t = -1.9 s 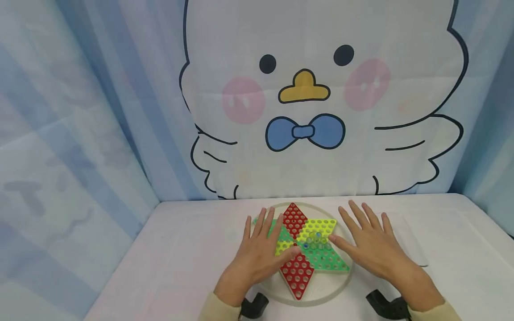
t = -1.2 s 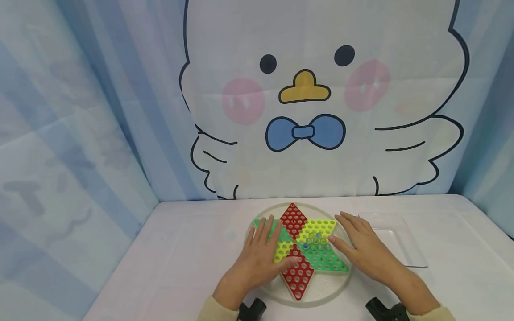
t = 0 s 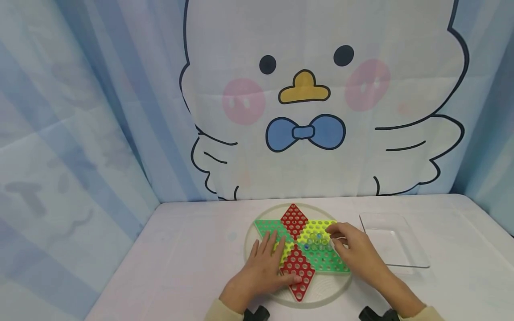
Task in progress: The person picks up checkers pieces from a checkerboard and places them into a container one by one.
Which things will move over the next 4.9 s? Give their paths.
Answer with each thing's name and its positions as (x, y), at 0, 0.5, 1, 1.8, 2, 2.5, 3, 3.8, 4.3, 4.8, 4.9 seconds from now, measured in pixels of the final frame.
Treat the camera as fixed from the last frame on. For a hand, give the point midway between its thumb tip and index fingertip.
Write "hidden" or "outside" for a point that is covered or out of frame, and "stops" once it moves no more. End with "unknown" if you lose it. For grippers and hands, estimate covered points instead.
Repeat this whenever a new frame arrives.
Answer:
clear glass marble: (328, 247) (328, 247) (329, 245) (330, 240) (331, 235) (348, 222) (366, 217) (375, 225) (375, 234) (374, 238) (374, 238)
right hand: (329, 234) (326, 242) (327, 243) (329, 235) (331, 231) (348, 219) (367, 212) (373, 220) (374, 228) stops

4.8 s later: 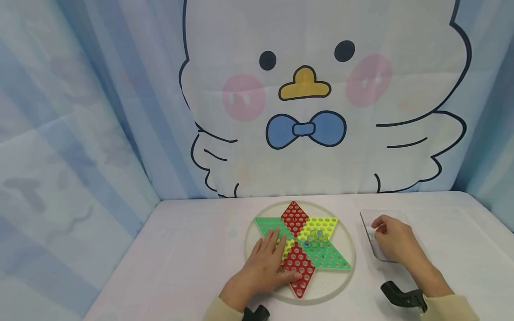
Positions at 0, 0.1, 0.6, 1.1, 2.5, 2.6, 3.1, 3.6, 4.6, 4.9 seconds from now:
clear glass marble: (374, 235) (374, 235) hidden hidden (389, 267) stops
right hand: (376, 228) (376, 228) (376, 216) (364, 210) (325, 232) stops

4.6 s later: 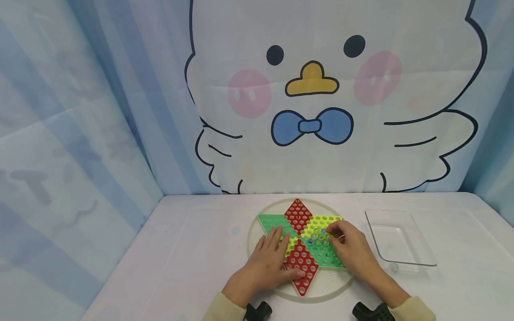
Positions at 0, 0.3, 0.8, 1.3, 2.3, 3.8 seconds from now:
yellow glass marble: (328, 236) (329, 235) (328, 229) (333, 223) (360, 212) (381, 228)
right hand: (328, 233) (329, 230) (329, 225) (334, 219) (358, 207) (378, 224)

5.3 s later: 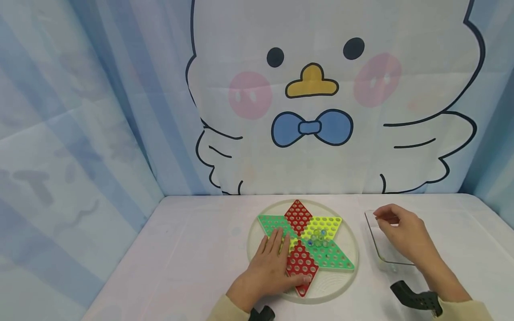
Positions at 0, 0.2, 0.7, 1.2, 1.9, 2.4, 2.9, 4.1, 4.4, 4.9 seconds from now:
green glass marble: (325, 244) (325, 244) (325, 244) (325, 244) (325, 244) (325, 244) (325, 243) (327, 238) (329, 235) (334, 229)
right hand: (375, 216) (370, 212) (354, 215) (342, 221) (327, 234) (325, 239) (322, 242) (326, 236) (328, 232) (334, 225)

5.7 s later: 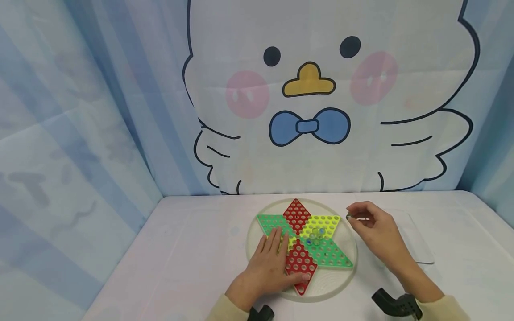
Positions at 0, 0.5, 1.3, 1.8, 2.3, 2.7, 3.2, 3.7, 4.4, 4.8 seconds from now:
green glass marble: (349, 217) (361, 215) (374, 217) (380, 222) (378, 227) (378, 233) hidden hidden hidden hidden
right hand: (349, 212) (361, 209) (372, 211) (379, 218) (378, 223) (379, 227) (380, 228) (378, 219) (361, 210) (346, 216)

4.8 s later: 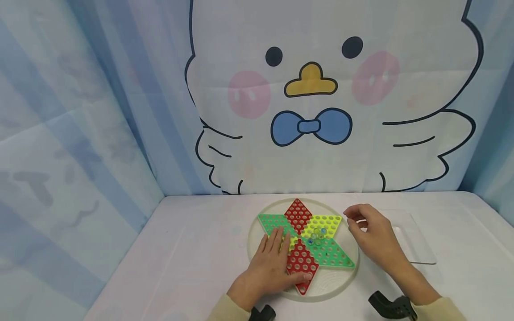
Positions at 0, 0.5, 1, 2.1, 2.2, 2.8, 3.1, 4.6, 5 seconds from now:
light blue glass marble: (324, 231) (324, 231) (324, 231) (324, 230) (324, 230) (326, 228) (327, 225) (359, 209) (371, 208)
right hand: (348, 217) (337, 220) (329, 224) (323, 227) (323, 227) (325, 224) (326, 221) (358, 203) (371, 201)

